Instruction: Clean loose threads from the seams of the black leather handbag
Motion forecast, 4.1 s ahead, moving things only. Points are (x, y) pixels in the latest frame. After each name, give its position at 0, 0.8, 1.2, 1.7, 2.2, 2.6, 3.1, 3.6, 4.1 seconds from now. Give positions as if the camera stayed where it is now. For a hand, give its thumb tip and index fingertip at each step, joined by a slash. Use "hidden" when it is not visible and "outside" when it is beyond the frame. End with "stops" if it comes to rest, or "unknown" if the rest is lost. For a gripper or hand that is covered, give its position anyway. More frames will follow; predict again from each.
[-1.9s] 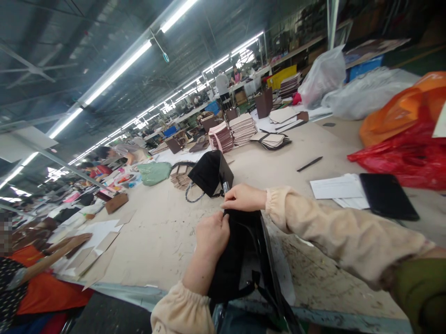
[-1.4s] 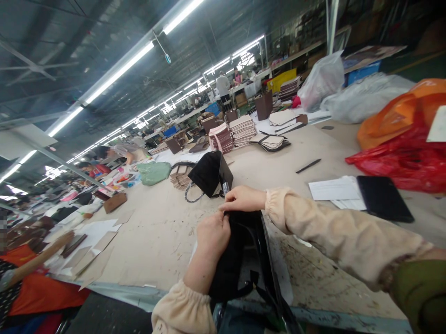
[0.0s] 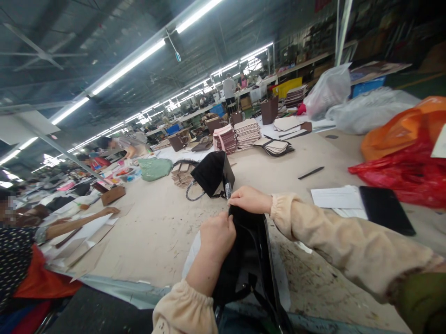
black leather handbag: (247, 260) (246, 259) (248, 261) (247, 260) (245, 270) (264, 267) (250, 281) (241, 265) (239, 259)
left hand: (229, 217)/(227, 223) (230, 218)/(228, 224) (231, 218)/(230, 222) (230, 218)/(228, 223) (225, 219)/(224, 224) (225, 256)/(231, 271) (214, 255)/(219, 275) (202, 245)/(198, 232) (201, 239)/(204, 228)
right hand: (229, 202)/(234, 210) (228, 202)/(235, 210) (228, 207)/(234, 211) (250, 208)/(245, 194) outside/(261, 272) (333, 266)/(289, 241) (293, 293)/(268, 263) (255, 313)/(230, 279) (264, 304)/(231, 278)

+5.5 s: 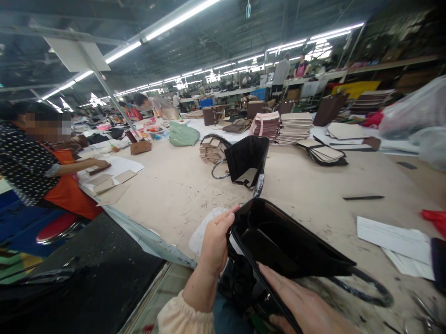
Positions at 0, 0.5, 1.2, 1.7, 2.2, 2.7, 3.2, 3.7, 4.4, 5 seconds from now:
black leather handbag: (276, 257) (278, 257) (277, 256) (279, 251) (287, 257) (286, 264) (293, 259) (298, 266) (294, 260) (294, 262)
left hand: (236, 215)/(241, 206) (235, 218)/(240, 210) (227, 211)/(236, 210) (240, 206)/(239, 214) (240, 233)/(247, 226) (241, 233)/(242, 241) (259, 224)/(249, 227) (283, 230)/(276, 228) (282, 220)/(274, 228) (281, 218)/(273, 226)
right hand: (280, 308)/(253, 263) (280, 309)/(254, 265) (287, 308)/(259, 269) (287, 306)/(262, 266) (325, 327)/(293, 282) outside/(293, 288) (363, 259)/(375, 222) (332, 248)/(322, 239) (326, 235)/(324, 242) (327, 246)/(319, 230)

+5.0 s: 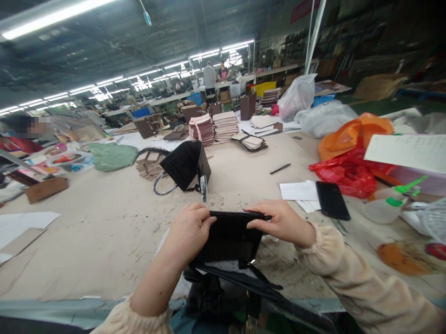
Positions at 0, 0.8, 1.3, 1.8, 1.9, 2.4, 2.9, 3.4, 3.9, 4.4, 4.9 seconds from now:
black leather handbag: (230, 252) (228, 252) (226, 254) (226, 253) (226, 253) (225, 254) (226, 255) (224, 256) (222, 257) (252, 264) (251, 266)
left hand: (214, 217)/(210, 227) (214, 216)/(209, 226) (213, 216)/(209, 226) (214, 216)/(207, 226) (212, 214)/(207, 225) (210, 213)/(207, 224) (209, 212)/(206, 222) (208, 214)/(206, 223) (202, 217)/(200, 224) (229, 217)/(224, 223) (227, 217)/(223, 224)
right hand: (249, 225)/(244, 214) (242, 216)/(244, 220) (239, 225)/(243, 219) (230, 217)/(240, 220) (231, 216)/(240, 220) (231, 216)/(240, 219) (228, 221)/(228, 212) (216, 218)/(229, 218) (217, 216)/(229, 217) (243, 229)/(260, 233) (241, 229)/(248, 232)

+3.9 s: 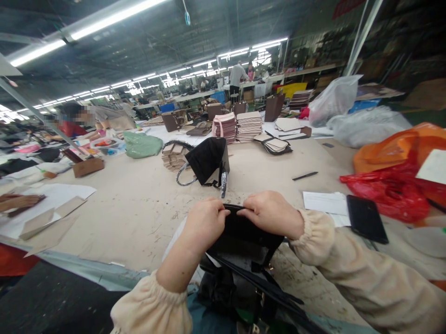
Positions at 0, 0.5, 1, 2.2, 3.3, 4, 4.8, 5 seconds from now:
black leather handbag: (242, 252) (274, 265) (274, 266) (274, 258) (270, 250) (263, 246) (271, 293) (269, 302)
left hand: (226, 211)/(222, 217) (252, 215)/(247, 220) (251, 214)/(246, 220) (254, 209)/(248, 213) (256, 203)/(250, 207) (252, 202)/(246, 209) (244, 255)/(240, 268) (239, 255)/(237, 268)
right hand: (240, 212)/(251, 215) (267, 228)/(285, 236) (266, 228)/(272, 233) (288, 221)/(277, 224) (269, 208)/(274, 215) (292, 210)/(292, 218) (284, 237)/(284, 232) (274, 240)/(281, 235)

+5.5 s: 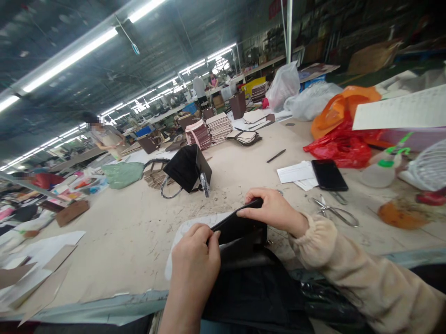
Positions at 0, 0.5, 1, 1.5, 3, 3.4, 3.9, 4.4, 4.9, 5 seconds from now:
black leather handbag: (245, 258) (240, 258) (232, 259) (232, 253) (229, 260) (226, 259) (228, 259) (227, 259) (233, 264) (233, 263)
left hand: (215, 232)/(214, 244) (213, 227)/(213, 239) (205, 230)/(205, 237) (200, 222)/(201, 230) (193, 230)/(196, 237) (191, 224)/(193, 233) (191, 222)/(192, 231) (190, 223)/(192, 228) (190, 227)/(192, 231) (190, 228)/(193, 233)
right hand: (240, 212)/(247, 207) (235, 218)/(234, 206) (218, 218)/(224, 216) (216, 216)/(219, 212) (207, 221)/(217, 223) (206, 219)/(214, 220) (205, 220)/(215, 221) (203, 218)/(213, 219) (203, 232)/(214, 225) (201, 232)/(213, 225)

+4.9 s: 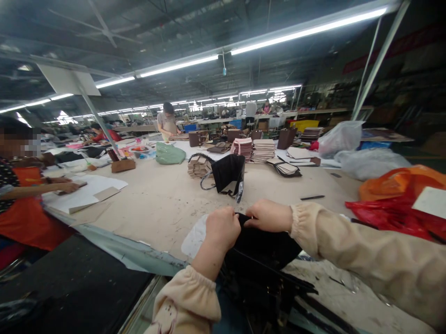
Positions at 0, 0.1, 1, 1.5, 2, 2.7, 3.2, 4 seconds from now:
black leather handbag: (261, 260) (261, 259) (272, 255) (273, 249) stops
left hand: (235, 215)/(232, 220) (234, 216)/(233, 221) (246, 224)/(248, 218) (246, 210)/(243, 216) (248, 210)/(244, 215) (247, 210)/(244, 215) (246, 209)/(245, 215) (246, 215)/(245, 207)
right hand: (245, 223)/(252, 224) (243, 223)/(250, 224) (257, 212)/(264, 222) (257, 211)/(265, 221) (256, 210)/(265, 220) (256, 208)/(263, 214) (254, 207)/(261, 213) (255, 206)/(259, 212)

